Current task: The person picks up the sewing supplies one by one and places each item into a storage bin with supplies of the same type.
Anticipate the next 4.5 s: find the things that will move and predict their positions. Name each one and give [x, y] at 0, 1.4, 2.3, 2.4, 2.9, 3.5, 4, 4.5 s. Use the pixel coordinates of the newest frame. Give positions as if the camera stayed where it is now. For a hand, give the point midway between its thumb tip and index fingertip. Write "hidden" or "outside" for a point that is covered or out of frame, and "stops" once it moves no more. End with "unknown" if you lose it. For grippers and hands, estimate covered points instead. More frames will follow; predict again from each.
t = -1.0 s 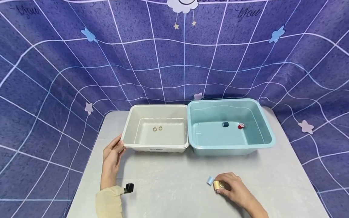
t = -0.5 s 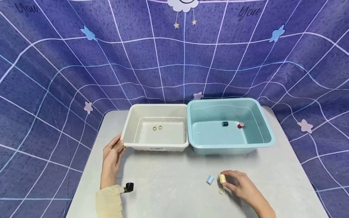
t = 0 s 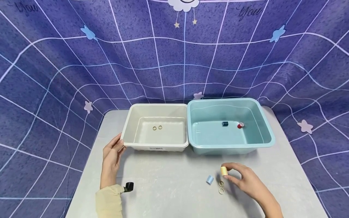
yellow thread spool: [224, 171] [223, 143] [220, 118] [219, 116] [211, 110] [203, 116] [197, 123] [194, 127]
right hand: [219, 172] [219, 145] [214, 119] [213, 117] [205, 112] [199, 119] [194, 125] [191, 129]

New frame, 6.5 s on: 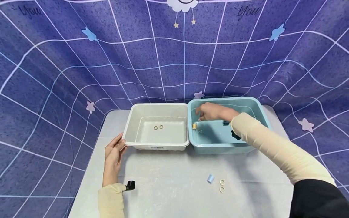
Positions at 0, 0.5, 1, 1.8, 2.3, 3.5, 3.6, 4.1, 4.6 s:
right hand: [194, 118] [198, 120] [210, 127] [222, 154] [224, 169] [214, 180] [213, 178] [207, 178] [206, 179]

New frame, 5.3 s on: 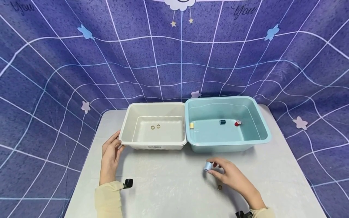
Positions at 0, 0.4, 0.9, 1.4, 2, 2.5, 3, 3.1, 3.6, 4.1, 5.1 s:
light blue thread spool: [208, 166] [210, 159] [209, 149] [209, 138] [211, 125] [209, 116] [207, 116] [207, 117] [207, 120] [203, 123] [196, 125]
right hand: [203, 167] [206, 160] [205, 150] [205, 139] [206, 127] [205, 118] [202, 118] [202, 120] [204, 123] [199, 127] [193, 127]

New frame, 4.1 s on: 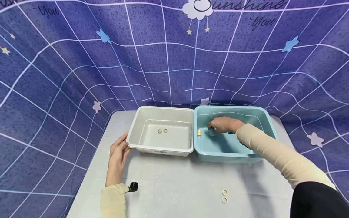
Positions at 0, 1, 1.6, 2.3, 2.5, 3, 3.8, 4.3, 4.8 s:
light blue thread spool: [212, 131] [205, 132] stops
left hand: [124, 138] [124, 137] [125, 137] [124, 137] [125, 137] [125, 137] [124, 138] [124, 143] [141, 151]
right hand: [207, 134] [201, 133] [206, 130] [214, 123] [218, 124] [231, 128] [253, 132] [274, 135] [274, 141]

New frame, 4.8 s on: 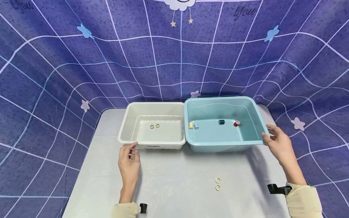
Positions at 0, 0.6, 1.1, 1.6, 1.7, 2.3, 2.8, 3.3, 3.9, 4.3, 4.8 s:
cream-colored ring: [218, 180] [218, 180] [218, 180] [218, 180] [218, 180] [218, 180] [218, 179] [216, 176] [210, 169] [201, 162] [184, 146]
left hand: [133, 148] [162, 157] [193, 170] [210, 177] [211, 178] [218, 179] [217, 181] [215, 177] [208, 170] [199, 163] [183, 147]

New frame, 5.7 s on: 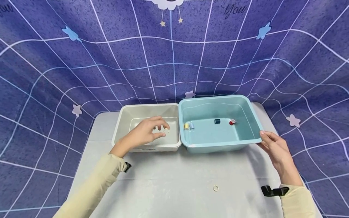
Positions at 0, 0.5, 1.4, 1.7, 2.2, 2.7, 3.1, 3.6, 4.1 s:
left hand: [163, 132] [164, 130] [162, 126] [162, 127] [160, 131] [160, 132] [160, 131] [160, 130] [157, 122]

